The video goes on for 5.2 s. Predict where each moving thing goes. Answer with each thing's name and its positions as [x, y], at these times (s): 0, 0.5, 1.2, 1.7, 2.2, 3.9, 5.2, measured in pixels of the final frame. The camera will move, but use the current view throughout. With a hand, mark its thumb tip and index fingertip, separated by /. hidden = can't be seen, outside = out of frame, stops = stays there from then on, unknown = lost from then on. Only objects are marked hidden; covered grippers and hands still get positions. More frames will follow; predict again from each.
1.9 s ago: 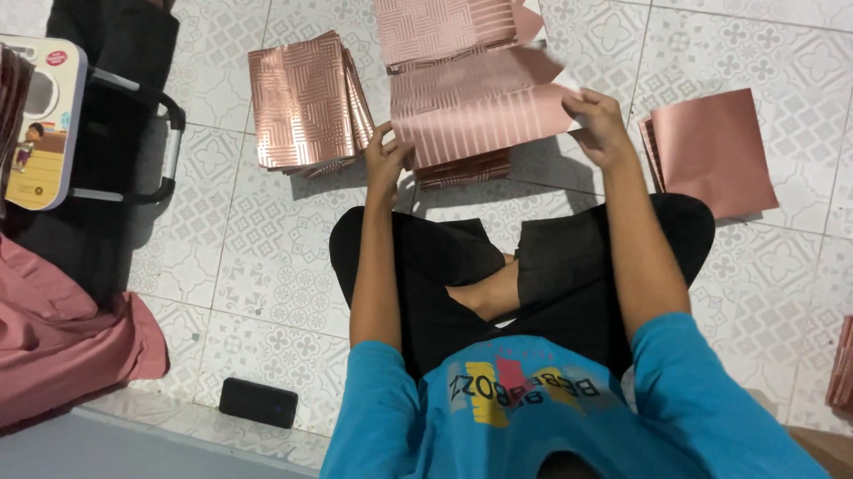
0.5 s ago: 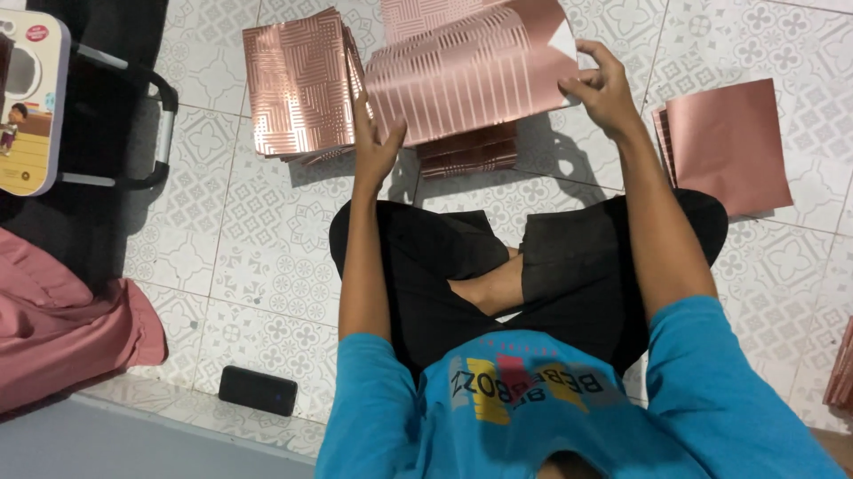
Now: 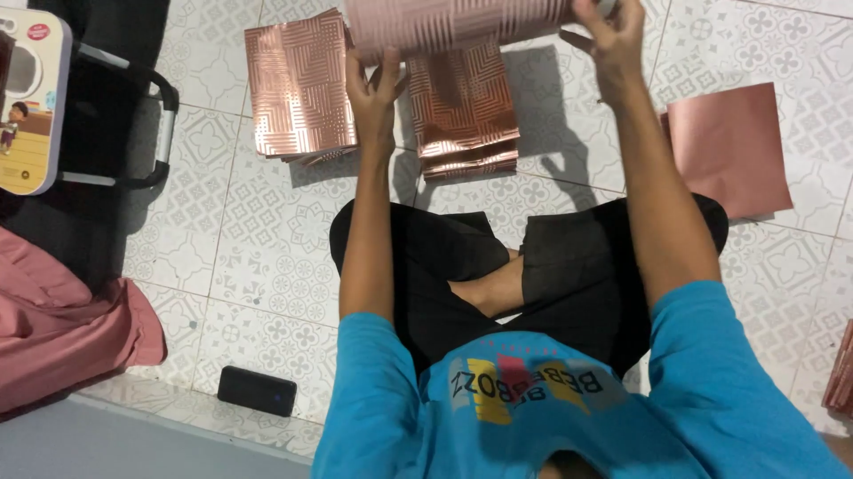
rose-gold patterned paper bag: [477, 19] [469, 36] [478, 36] [476, 63] [479, 98] [463, 55] [477, 107]
left hand: [397, 53]/[379, 43] [409, 65]/[366, 56] [446, 70]/[409, 34] [455, 76]/[463, 65] [469, 78]/[469, 70] [403, 70]/[399, 67] [442, 92]/[453, 82]
right hand: [574, 0]/outside [548, 18]/outside [503, 42]/[494, 44] [476, 72]/[479, 63] [485, 73]/[485, 69] [508, 23]/outside [505, 71]/[508, 72]

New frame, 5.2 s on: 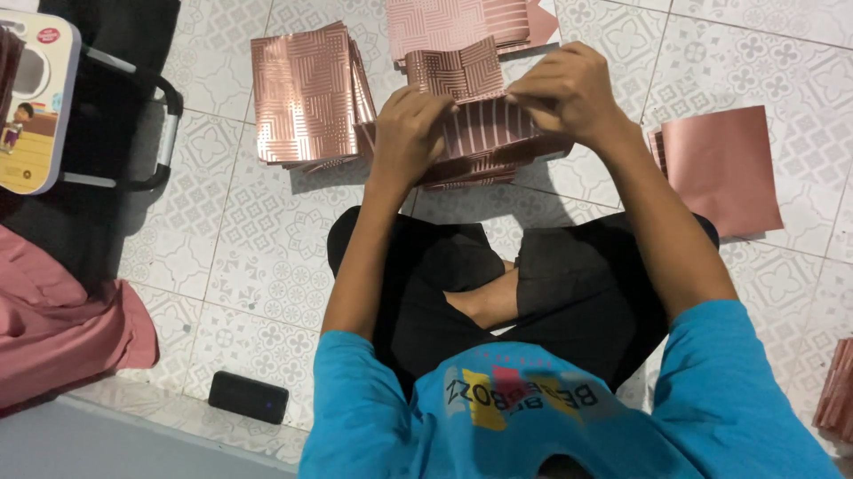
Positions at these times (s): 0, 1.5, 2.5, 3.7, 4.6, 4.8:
rose-gold patterned paper bag: [477, 128] [480, 68] [486, 113] [479, 120] [489, 112] [490, 111]
left hand: [443, 112]/[454, 103] [438, 78]/[429, 54] [461, 139]/[450, 125] [496, 141]/[474, 110] [466, 130]/[446, 108] [468, 131]/[444, 110]
right hand: [505, 94]/[507, 95] [452, 186]/[450, 155] [509, 128]/[523, 96] [541, 118]/[557, 101] [547, 91]/[546, 100] [551, 96]/[549, 100]

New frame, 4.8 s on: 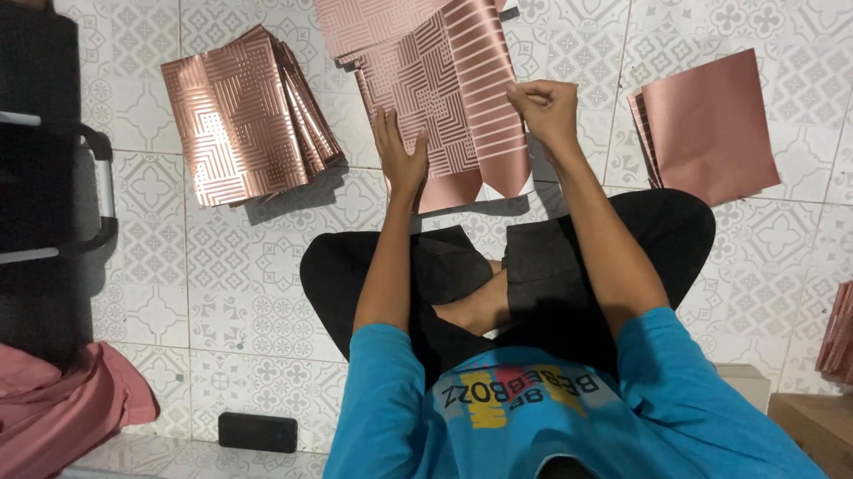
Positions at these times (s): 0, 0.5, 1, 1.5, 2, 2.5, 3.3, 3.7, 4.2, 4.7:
rose-gold patterned paper bag: [443, 106] [449, 113] [439, 117] [437, 116] [443, 114] [442, 118] [444, 120] [442, 112] [433, 103] [418, 145]
left hand: [423, 128]/[393, 107] [432, 133]/[413, 106] [481, 131]/[471, 96] [491, 135]/[489, 103] [497, 138]/[492, 107] [500, 141]/[489, 104] [493, 128]/[469, 87] [408, 122]/[374, 103] [367, 180]/[386, 128] [374, 163]/[351, 127]
right hand: [506, 85]/[505, 87] [522, 94]/[523, 92] [514, 119]/[506, 106] [502, 132]/[503, 95] [512, 83]/[497, 33] [510, 123]/[494, 88] [510, 173]/[500, 120] [510, 82]/[515, 96] [524, 68]/[521, 40] [469, 128]/[471, 113]

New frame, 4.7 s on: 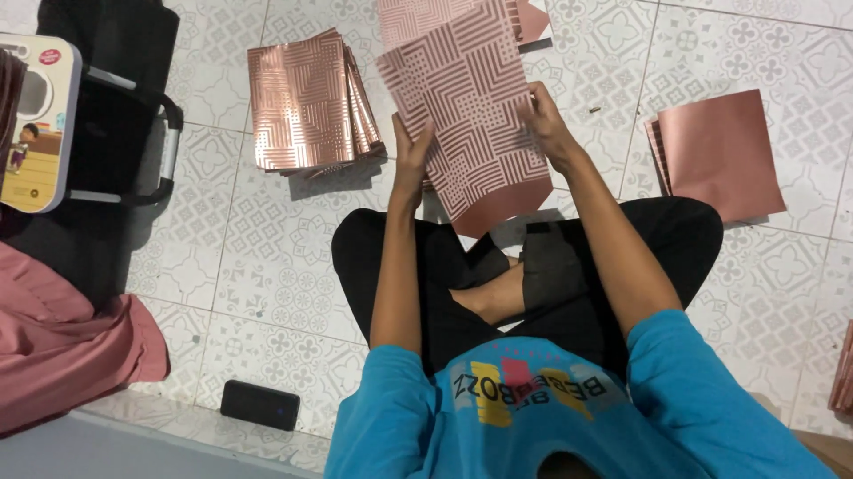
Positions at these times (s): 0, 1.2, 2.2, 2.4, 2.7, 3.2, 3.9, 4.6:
rose-gold patterned paper bag: [467, 120] [457, 85] [458, 88] [460, 89] [462, 91] [493, 128] [502, 139] [507, 107]
left hand: [430, 124]/[410, 102] [414, 96]/[415, 87] [402, 107]/[403, 107] [408, 106]/[406, 110] [421, 117]/[413, 93] [445, 144]/[447, 111] [455, 137]/[459, 101] [409, 111]/[421, 84]
right hand: [513, 106]/[514, 101] [492, 73]/[508, 47] [500, 64]/[496, 55] [504, 68]/[496, 63] [511, 69]/[567, 27] [503, 68]/[515, 61] [509, 50]/[505, 51] [566, 36]/[565, 31]

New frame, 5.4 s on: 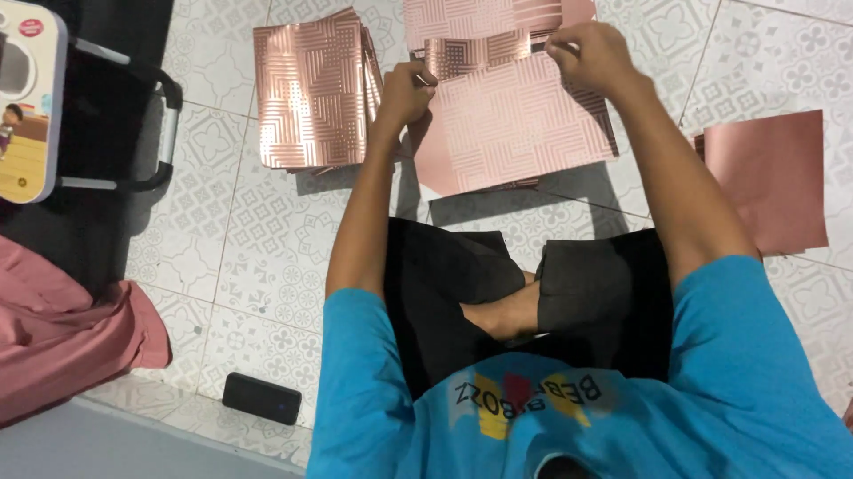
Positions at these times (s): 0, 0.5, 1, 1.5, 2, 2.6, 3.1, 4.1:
rose-gold patterned paper bag: [513, 122] [522, 119] [504, 100] [500, 117] [499, 111] [501, 119] [503, 110] [502, 117]
left hand: [430, 89]/[435, 87] [436, 111]/[436, 109] [435, 163]/[439, 156] [438, 169]/[438, 148] [446, 164]/[447, 151] [448, 144]/[465, 120] [460, 134]/[459, 103] [458, 142]/[460, 136]
right hand: [550, 51]/[548, 49] [546, 34]/[552, 45] [449, 35]/[459, 29] [453, 79]/[449, 73] [444, 125]/[449, 95] [458, 125]/[451, 102] [465, 141]/[466, 115] [491, 108]/[478, 51]

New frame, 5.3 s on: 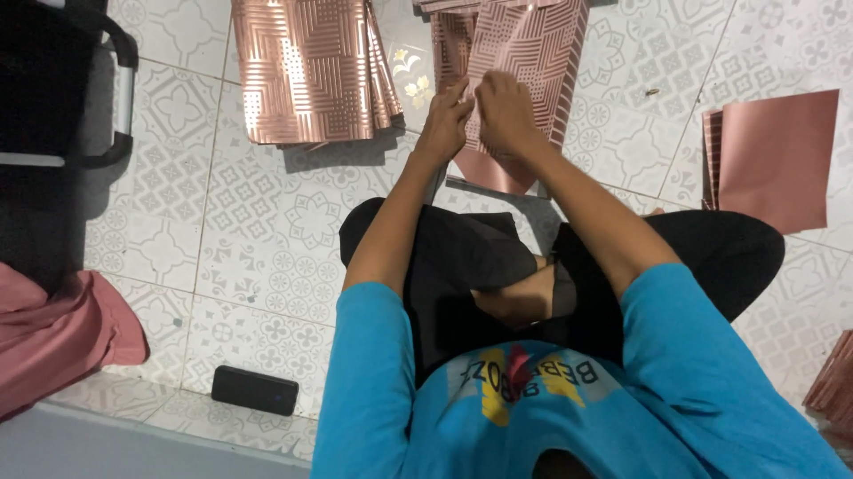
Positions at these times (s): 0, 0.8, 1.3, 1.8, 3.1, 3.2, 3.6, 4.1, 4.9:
rose-gold patterned paper bag: [522, 90] [535, 90] [536, 74] [540, 76] [531, 76] [533, 73] [588, 91] [597, 141] [508, 71]
left hand: [465, 109]/[476, 102] [474, 104]/[475, 84] [481, 112]/[485, 88] [481, 105]/[497, 84] [483, 117]/[469, 89] [492, 119]/[470, 98] [533, 115]/[523, 101] [515, 181]/[499, 170] [478, 101]/[454, 78]
right hand: [484, 108]/[481, 94] outside outside [494, 65]/[492, 30] [550, 87]/[613, 58] [559, 92]/[585, 85] [627, 107]/[647, 106] [663, 180]/[670, 149] [546, 88]/[577, 55]

